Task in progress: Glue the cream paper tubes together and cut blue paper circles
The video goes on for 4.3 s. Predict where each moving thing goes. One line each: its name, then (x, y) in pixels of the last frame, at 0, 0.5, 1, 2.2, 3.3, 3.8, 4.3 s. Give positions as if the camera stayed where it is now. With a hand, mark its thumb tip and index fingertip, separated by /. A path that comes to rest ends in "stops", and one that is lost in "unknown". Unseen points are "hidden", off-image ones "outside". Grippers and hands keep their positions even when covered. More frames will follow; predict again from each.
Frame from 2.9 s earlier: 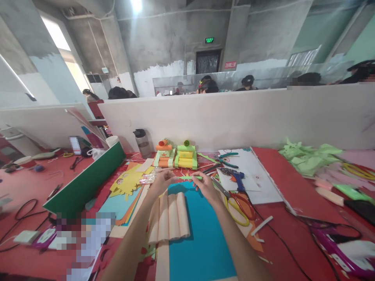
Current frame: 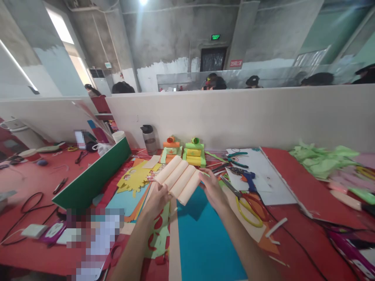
joined cream paper tubes: (178, 180) (154, 171) (152, 175) stops
large blue paper sheet: (206, 237) (206, 237) (206, 237) (206, 223) (186, 125) (171, 120) (174, 126)
yellow-handled scissors: (242, 202) (242, 202) (242, 202) (243, 203) (213, 181) (210, 172) (207, 164)
left hand: (168, 182)/(173, 178) (155, 175)/(145, 169) (155, 177)/(147, 166) (183, 179)/(184, 176) (183, 146)/(179, 142) (190, 148)/(186, 150) (189, 149)/(188, 151)
right hand: (199, 173)/(200, 171) (199, 175)/(199, 172) (202, 177)/(201, 177) (247, 205)/(242, 198) (212, 188)/(206, 178) unknown

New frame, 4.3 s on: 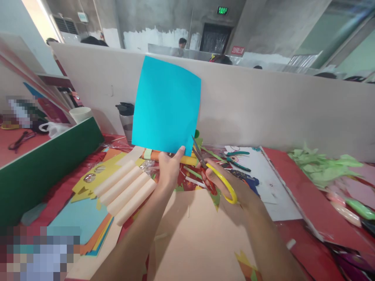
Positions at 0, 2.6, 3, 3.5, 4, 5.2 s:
large blue paper sheet: (168, 106) (169, 133) (170, 134) (170, 132) (169, 132) (184, 133)
left hand: (186, 145)/(183, 148) (187, 147)/(184, 153) (188, 149)/(184, 152) (188, 152)/(184, 155) (186, 148)/(181, 147) (186, 156)/(178, 129)

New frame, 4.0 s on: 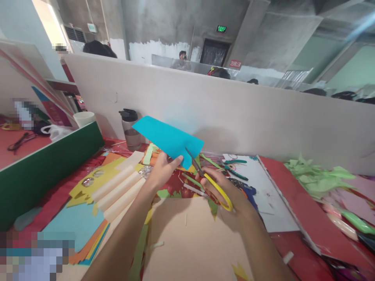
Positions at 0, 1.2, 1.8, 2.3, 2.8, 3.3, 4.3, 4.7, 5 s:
large blue paper sheet: (169, 139) (184, 141) (185, 141) (189, 143) (192, 148) (195, 153) (197, 156) stops
yellow-handled scissors: (209, 180) hidden (207, 184) (208, 187) (208, 182) (209, 186) (209, 188) (209, 189) (209, 184)
left hand: (186, 155)/(180, 154) (185, 163)/(178, 136) (183, 164)/(180, 138) (183, 169)/(184, 143) unknown

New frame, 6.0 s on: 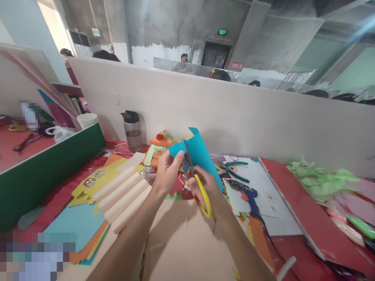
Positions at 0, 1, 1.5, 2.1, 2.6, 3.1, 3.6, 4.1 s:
large blue paper sheet: (201, 155) (201, 158) (200, 159) (204, 158) (201, 161) (204, 161) (208, 160) (209, 158)
left hand: (185, 150)/(182, 160) (185, 152)/(183, 161) (182, 156)/(179, 165) (186, 148)/(185, 158) (181, 150)/(178, 160) (180, 153)/(176, 163) (181, 157)/(175, 166) (187, 152)/(182, 158)
right hand: (186, 178)/(188, 180) (188, 181)/(191, 180) (190, 181)/(190, 183) (188, 178)/(191, 181) (193, 182)/(189, 181) (191, 180)/(190, 183) (191, 184)/(191, 186) (192, 178)/(190, 180)

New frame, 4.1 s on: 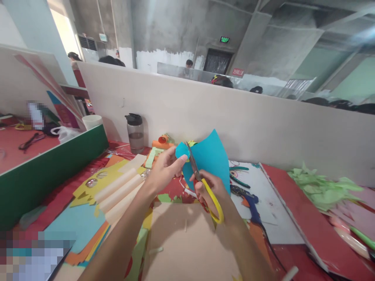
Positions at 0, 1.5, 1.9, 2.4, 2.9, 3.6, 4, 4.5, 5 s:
small blue paper circle: (182, 151) (180, 159) (183, 155) (179, 153) (181, 155) (179, 157) (180, 157) (181, 158) (180, 160)
left hand: (190, 155)/(184, 161) (186, 159)/(183, 167) (192, 158)/(187, 164) (184, 152)/(181, 165) (185, 153)/(182, 166) (183, 156)/(178, 167) (184, 158)/(180, 168) (185, 158)/(179, 169) (185, 161)/(182, 170)

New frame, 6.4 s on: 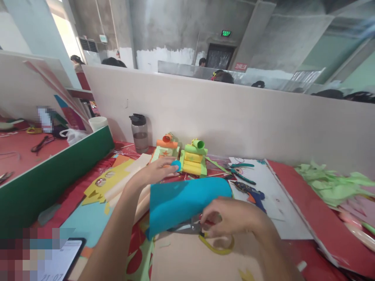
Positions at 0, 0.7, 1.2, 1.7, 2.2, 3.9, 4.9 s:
joined cream paper tubes: (123, 187) (123, 187) (123, 187) (123, 187) (123, 187) (148, 197) (184, 189)
large blue paper sheet: (185, 201) (179, 228) (209, 223) (210, 245) (209, 253) stops
yellow-handled scissors: (205, 234) (231, 248) (231, 248) hidden hidden hidden hidden
small blue paper circle: (176, 165) (189, 195) (170, 164) (156, 162) (167, 174) (206, 175) (183, 175)
left hand: (180, 167)/(177, 169) (192, 200)/(183, 208) (173, 166)/(166, 176) (156, 164)/(147, 170) (168, 177)/(155, 180) (154, 182)/(151, 171) (194, 194)/(195, 181)
right hand: (211, 235)/(203, 229) (206, 225)/(194, 184) (228, 211)/(216, 196) (215, 206)/(214, 200) (214, 210)/(213, 204) (207, 174)/(209, 176) (190, 183)/(179, 178)

